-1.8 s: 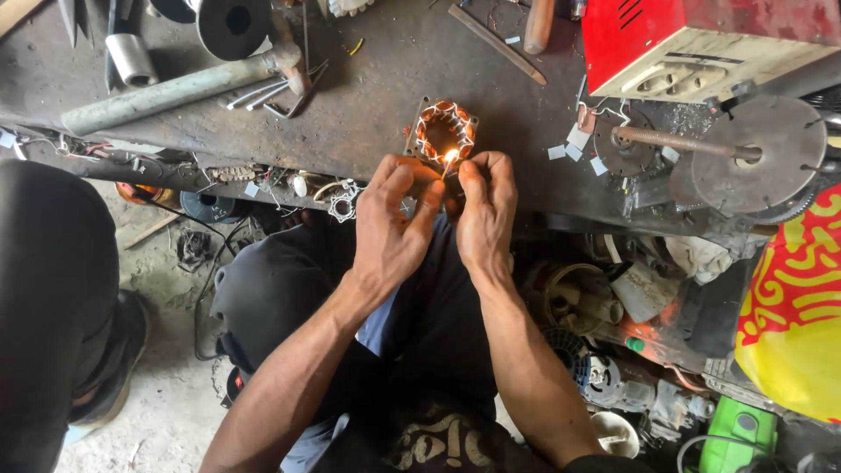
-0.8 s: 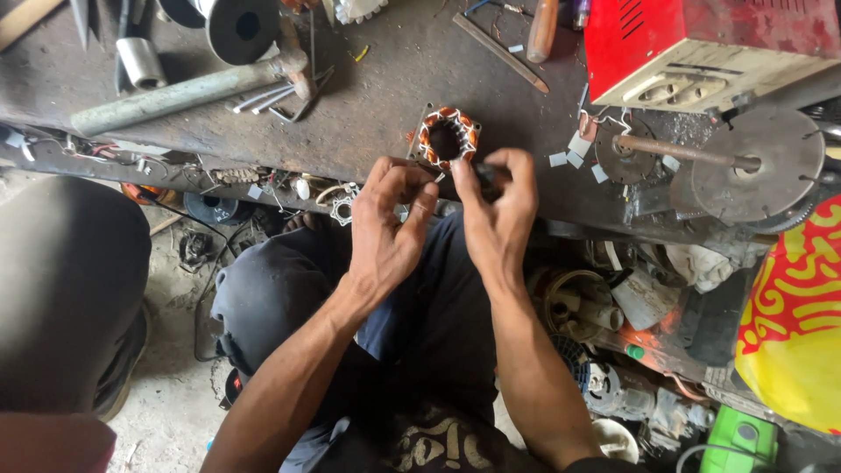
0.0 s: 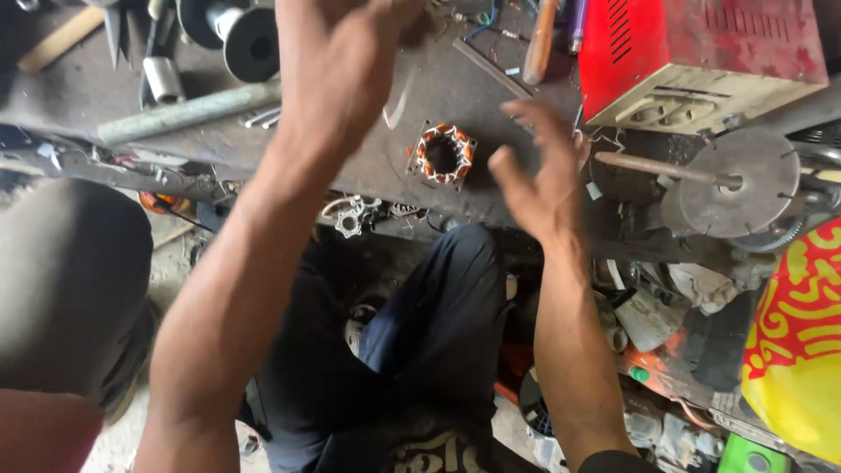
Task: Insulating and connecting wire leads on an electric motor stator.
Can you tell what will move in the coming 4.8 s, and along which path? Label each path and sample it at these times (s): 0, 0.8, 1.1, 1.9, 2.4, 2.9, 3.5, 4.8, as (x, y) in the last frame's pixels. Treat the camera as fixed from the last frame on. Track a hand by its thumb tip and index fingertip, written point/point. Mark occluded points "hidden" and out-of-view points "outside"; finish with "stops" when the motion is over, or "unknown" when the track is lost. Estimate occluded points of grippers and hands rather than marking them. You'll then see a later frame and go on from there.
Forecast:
copper-wound motor stator: (444, 154) (460, 146) (454, 152) (455, 165) (431, 147) (431, 147) (423, 146) (444, 148)
white string: (397, 105) (398, 64) stops
left hand: outside/(428, 6) (453, 132)/(451, 131) (455, 119)/(454, 98) (403, 231)/(417, 106) (422, 225)/(417, 94) (385, 196)/(391, 98) (423, 209)/(439, 121) (472, 173)/(466, 173)
right hand: (496, 160)/(508, 111) (477, 140)/(477, 119) (478, 136)/(474, 120) (463, 216)/(502, 106) (474, 206)/(522, 122) (436, 194)/(461, 183) (465, 190)/(471, 177) (572, 265)/(591, 258)

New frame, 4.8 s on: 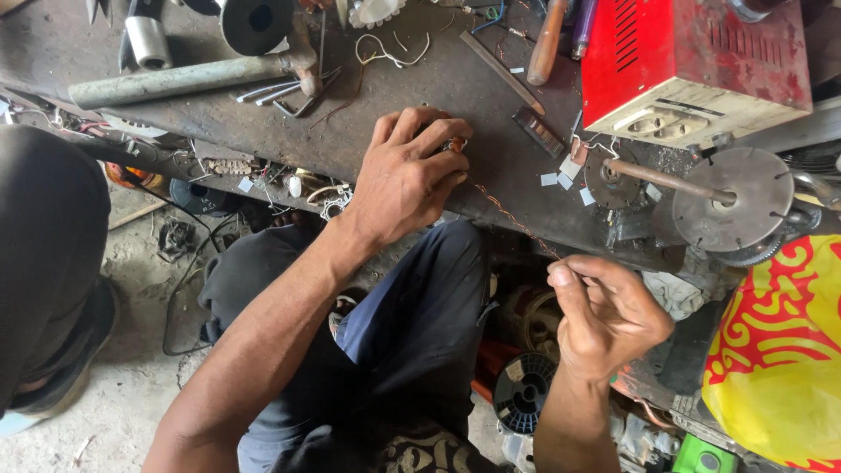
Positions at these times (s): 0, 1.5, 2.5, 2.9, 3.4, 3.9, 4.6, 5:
copper-wound motor stator: (449, 145) (412, 149) (407, 146) (397, 150) (401, 149) (400, 152) (407, 145) (412, 145)
left hand: (472, 171)/(467, 171) (360, 187)/(359, 171) (365, 194)/(371, 168) (361, 189)/(365, 166) (354, 180)/(354, 165) (383, 188)/(376, 159) (413, 181)/(422, 167) (412, 182)/(419, 168)
right hand: (562, 268)/(580, 262) (436, 187)/(431, 160) (395, 166)/(404, 166) (405, 170)/(420, 147) (371, 168)/(394, 168) (421, 186)/(429, 176) (470, 221)/(487, 206) (512, 250)/(534, 231)

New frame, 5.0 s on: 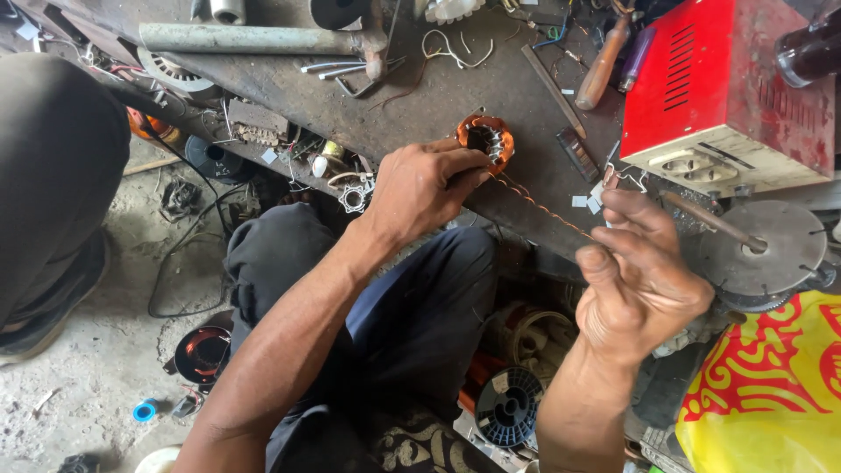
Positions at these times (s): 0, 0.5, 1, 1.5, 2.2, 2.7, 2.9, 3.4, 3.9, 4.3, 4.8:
copper-wound motor stator: (484, 142) (508, 148) (508, 148) (508, 148) (508, 148) (508, 148) (498, 149) (487, 146) stops
white string: (456, 54) (456, 54) (456, 54) (456, 54) (502, 468) (487, 329) (483, 291) (497, 263) (489, 256) (493, 259) (497, 264)
thin reddish wire piece: (409, 89) (409, 89) (409, 89) (403, 87) (361, 397) (436, 288) (458, 256) (500, 194) (495, 191) (496, 200) hidden
left hand: (476, 177)/(486, 165) (494, 153)/(493, 154) (497, 162)/(489, 156) (383, 101)/(383, 108) (353, 408)/(357, 402) (425, 205)/(479, 98) (458, 192)/(526, 93) (382, 189)/(385, 164) (386, 172)/(382, 157) (388, 170)/(385, 159) (428, 189)/(446, 135)
right hand: (579, 253)/(605, 239) (639, 302)/(668, 275) (622, 299)/(638, 273) (622, 309)/(633, 290) (401, 408)/(396, 382) (503, 268)/(499, 262) (515, 239)/(510, 235) (517, 210)/(513, 208) (512, 199)/(505, 199) (513, 201)/(505, 197) (537, 241)/(531, 245)

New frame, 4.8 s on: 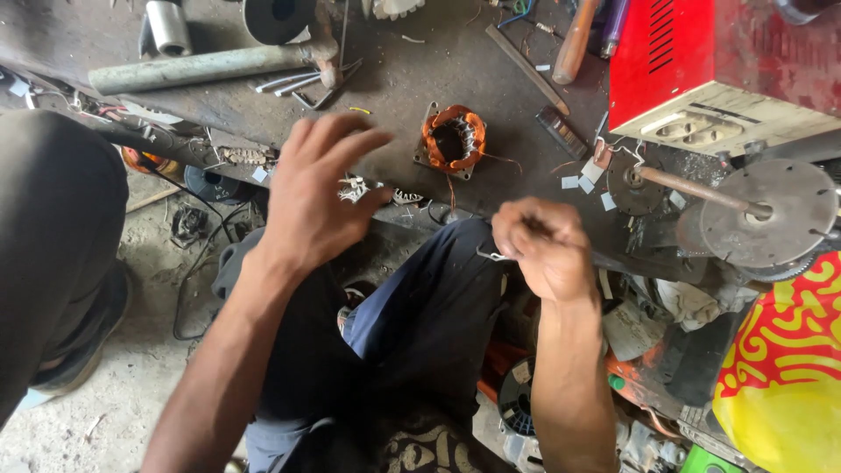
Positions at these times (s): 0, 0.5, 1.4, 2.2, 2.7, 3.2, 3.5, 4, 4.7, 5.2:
white string: (494, 256) (615, 345) (476, 264) (471, 254) (475, 261) (480, 264) (468, 263) (477, 263) (478, 261) (498, 273)
thin reddish wire piece: hidden hidden (471, 193) hidden hidden hidden hidden hidden hidden (488, 216)
left hand: (393, 193)/(396, 136) (470, 188)/(453, 69) (377, 216)/(370, 199) (379, 215)/(372, 199) (379, 215)/(372, 199) (402, 227)/(403, 210) (398, 222)/(399, 209) (396, 222)/(396, 210) (413, 211)/(410, 189) (452, 191)/(443, 189)
right hand: (512, 235)/(508, 239) outside/(820, 445) (479, 205)/(472, 209) (476, 207)/(470, 211) (469, 215)/(463, 217) (472, 216)/(464, 222) (470, 212)/(460, 218) (479, 212)/(472, 215) (480, 227)/(474, 227) (503, 231)/(496, 233)

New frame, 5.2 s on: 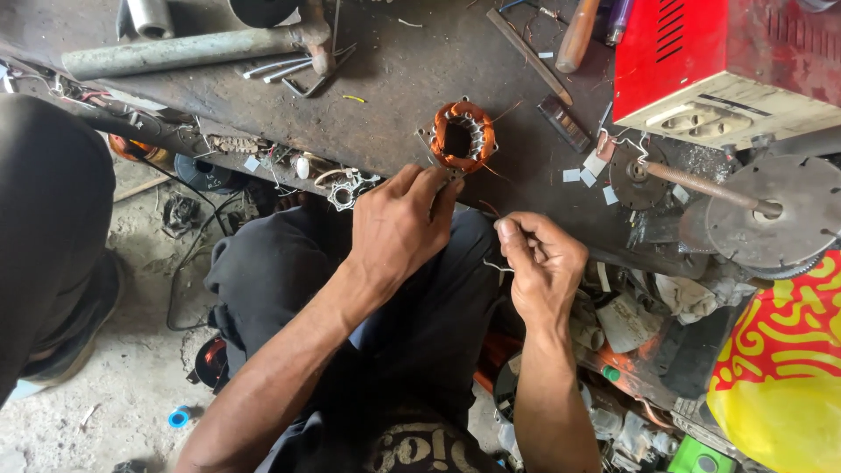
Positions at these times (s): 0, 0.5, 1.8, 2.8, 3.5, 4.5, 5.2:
white string: (499, 267) (486, 260) (546, 337) hidden (478, 49) stops
thin reddish wire piece: (490, 208) (502, 214) hidden hidden (446, 25) stops
left hand: (454, 183)/(445, 181) (444, 230)/(441, 228) (475, 176)/(470, 192) (379, 216)/(384, 200) (444, 179)/(445, 167) (442, 186)/(453, 171) (449, 181)/(449, 175)
right hand: (506, 224)/(499, 226) (510, 220)/(495, 223) (591, 330)/(573, 330) outside (459, 169)/(472, 142) (463, 169)/(468, 165) (455, 169)/(468, 170)

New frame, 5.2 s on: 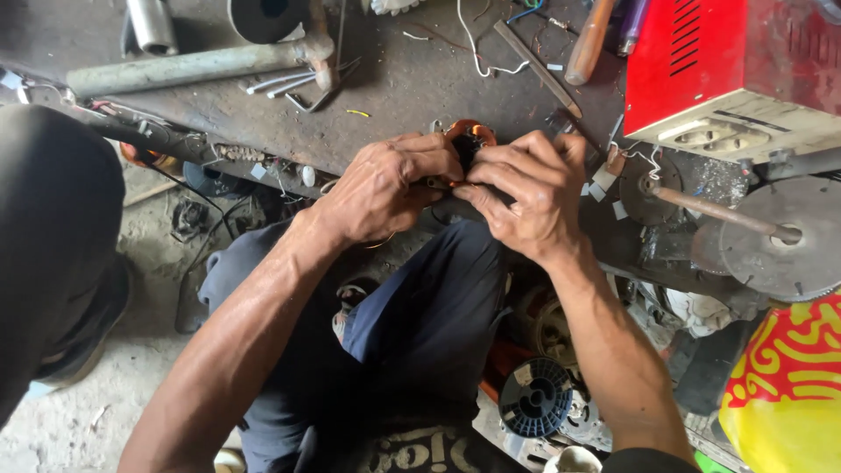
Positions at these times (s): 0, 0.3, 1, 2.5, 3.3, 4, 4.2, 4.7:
left hand: (449, 193)/(449, 188) (456, 188)/(447, 188) (428, 188)/(450, 171) (450, 191)/(454, 186) (248, 76)/(247, 48) (441, 184)/(448, 181) (452, 185)/(447, 182) (447, 189)/(449, 182)
right hand: (455, 181)/(468, 182) (465, 182)/(466, 179) (551, 145)/(497, 138) (452, 174)/(465, 170) (460, 192)/(469, 147) (449, 180)/(468, 170) (442, 177)/(468, 173) (447, 196)/(465, 178)

